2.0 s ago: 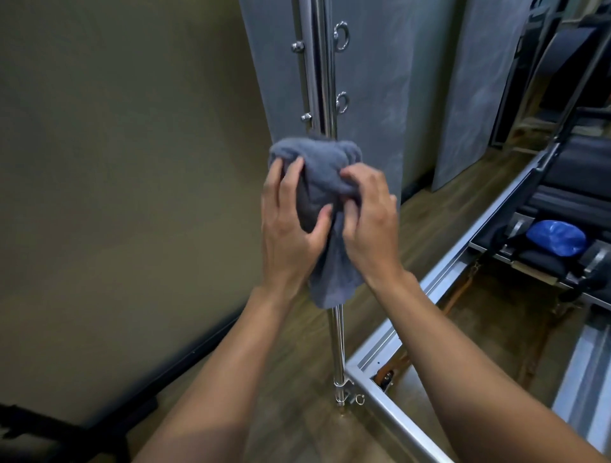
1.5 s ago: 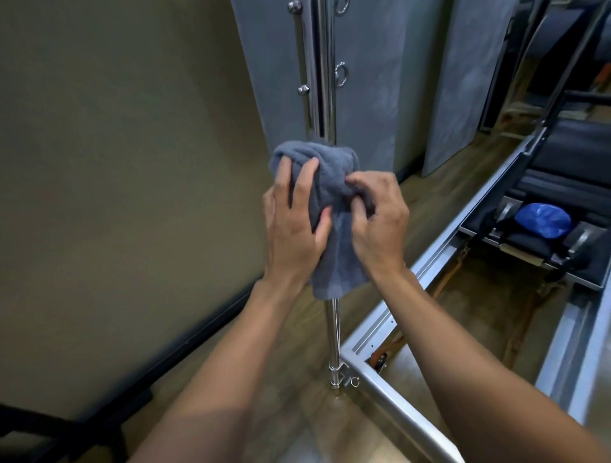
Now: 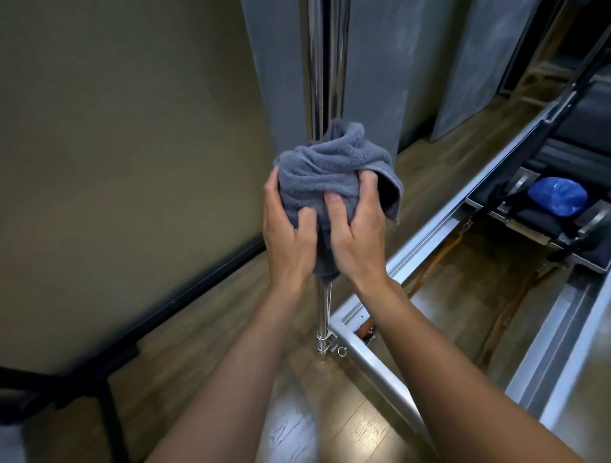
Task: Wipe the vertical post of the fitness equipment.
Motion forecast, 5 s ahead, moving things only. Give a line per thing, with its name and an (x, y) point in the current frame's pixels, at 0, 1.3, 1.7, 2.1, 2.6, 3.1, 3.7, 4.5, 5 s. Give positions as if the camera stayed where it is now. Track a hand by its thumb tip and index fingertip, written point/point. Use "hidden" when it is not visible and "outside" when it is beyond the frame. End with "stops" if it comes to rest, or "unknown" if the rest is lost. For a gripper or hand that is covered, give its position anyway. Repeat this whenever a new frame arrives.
gray towel: (330, 186) (327, 257) (326, 258) (325, 270) (323, 305) (322, 343) (317, 344) (314, 359) (320, 357)
left hand: (306, 209)/(283, 165) (311, 251)/(297, 224) (311, 256)/(294, 230) (310, 262)/(297, 239) (316, 303)/(307, 283) (313, 336)/(312, 326) (311, 337)/(308, 323) (312, 345)/(312, 335) (316, 347)/(313, 338)
right hand: (331, 190)/(346, 170) (333, 253)/(362, 228) (332, 254)/(348, 230) (328, 263)/(339, 249) (329, 304)/(334, 292) (319, 343)/(325, 338) (319, 347)/(328, 342) (319, 353)/(321, 352) (324, 354)/(326, 349)

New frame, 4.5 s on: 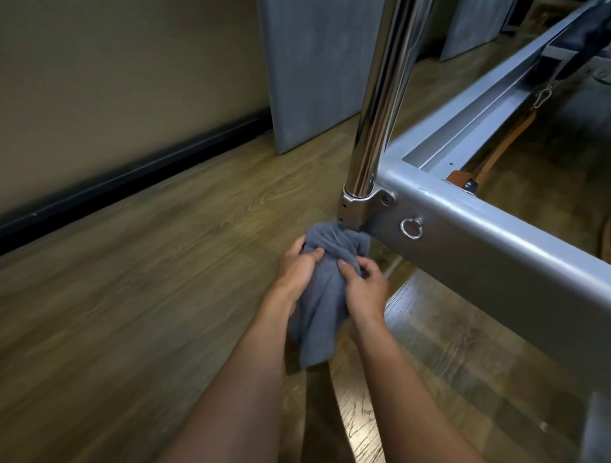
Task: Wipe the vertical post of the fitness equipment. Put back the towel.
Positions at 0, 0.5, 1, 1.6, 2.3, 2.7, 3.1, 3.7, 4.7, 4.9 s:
gray towel: (327, 277) (337, 282) (327, 282) (331, 282) (328, 287) (316, 308) hidden hidden hidden hidden
left hand: (322, 248)/(320, 231) (326, 263)/(316, 253) (316, 259)/(322, 254) (320, 268)/(321, 258) (316, 273)/(318, 255) (309, 272)/(290, 257) unknown
right hand: (340, 260)/(346, 257) (346, 272)/(350, 262) (339, 280)/(346, 272) (349, 276)/(354, 260) (332, 295)/(331, 288) (317, 276)/(323, 278) unknown

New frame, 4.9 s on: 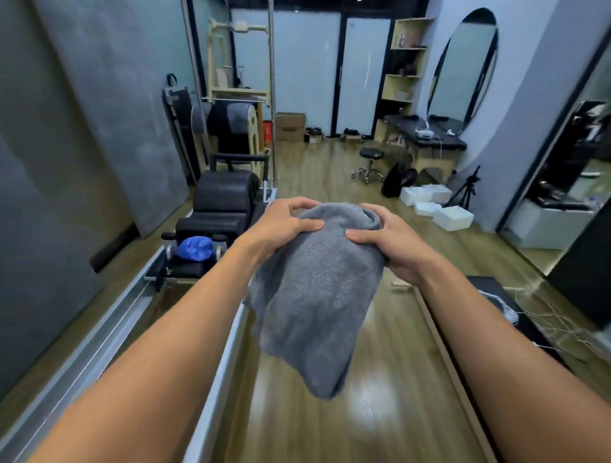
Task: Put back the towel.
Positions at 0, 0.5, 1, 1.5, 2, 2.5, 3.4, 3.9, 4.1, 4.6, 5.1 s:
gray towel: (317, 286) (350, 182) (344, 133) (347, 113) (338, 105) (336, 103) (319, 93) (310, 88) (305, 87) (298, 86) (287, 85)
left hand: (324, 224)/(325, 211) (351, 175)/(340, 162) (333, 116)/(335, 133) (349, 105)/(341, 103) (342, 101)/(338, 98) (339, 100)/(339, 93) (320, 90)/(319, 85) (310, 85)/(308, 81) (304, 84)/(303, 80) (297, 83)/(296, 80) (286, 85)/(284, 80)
right hand: (342, 239)/(352, 211) (364, 155)/(372, 154) (354, 116)/(360, 114) (357, 108)/(359, 99) (343, 106)/(341, 95) (339, 104)/(337, 89) (320, 89)/(321, 88) (310, 84)/(311, 83) (305, 83)/(306, 82) (299, 83)/(300, 82) (287, 82)/(288, 82)

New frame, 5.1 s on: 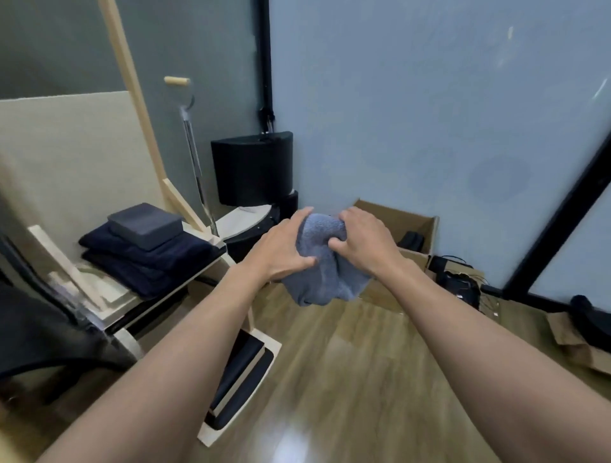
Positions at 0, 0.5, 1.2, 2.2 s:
gray towel: (323, 262) (305, 181) (246, 174) (228, 218)
left hand: (318, 259)/(311, 208) (298, 177)/(297, 158) (239, 173)/(231, 165) (231, 221)/(215, 222)
right hand: (331, 238)/(341, 232) (311, 169)/(317, 166) (246, 164)/(247, 164) (232, 216)/(223, 211)

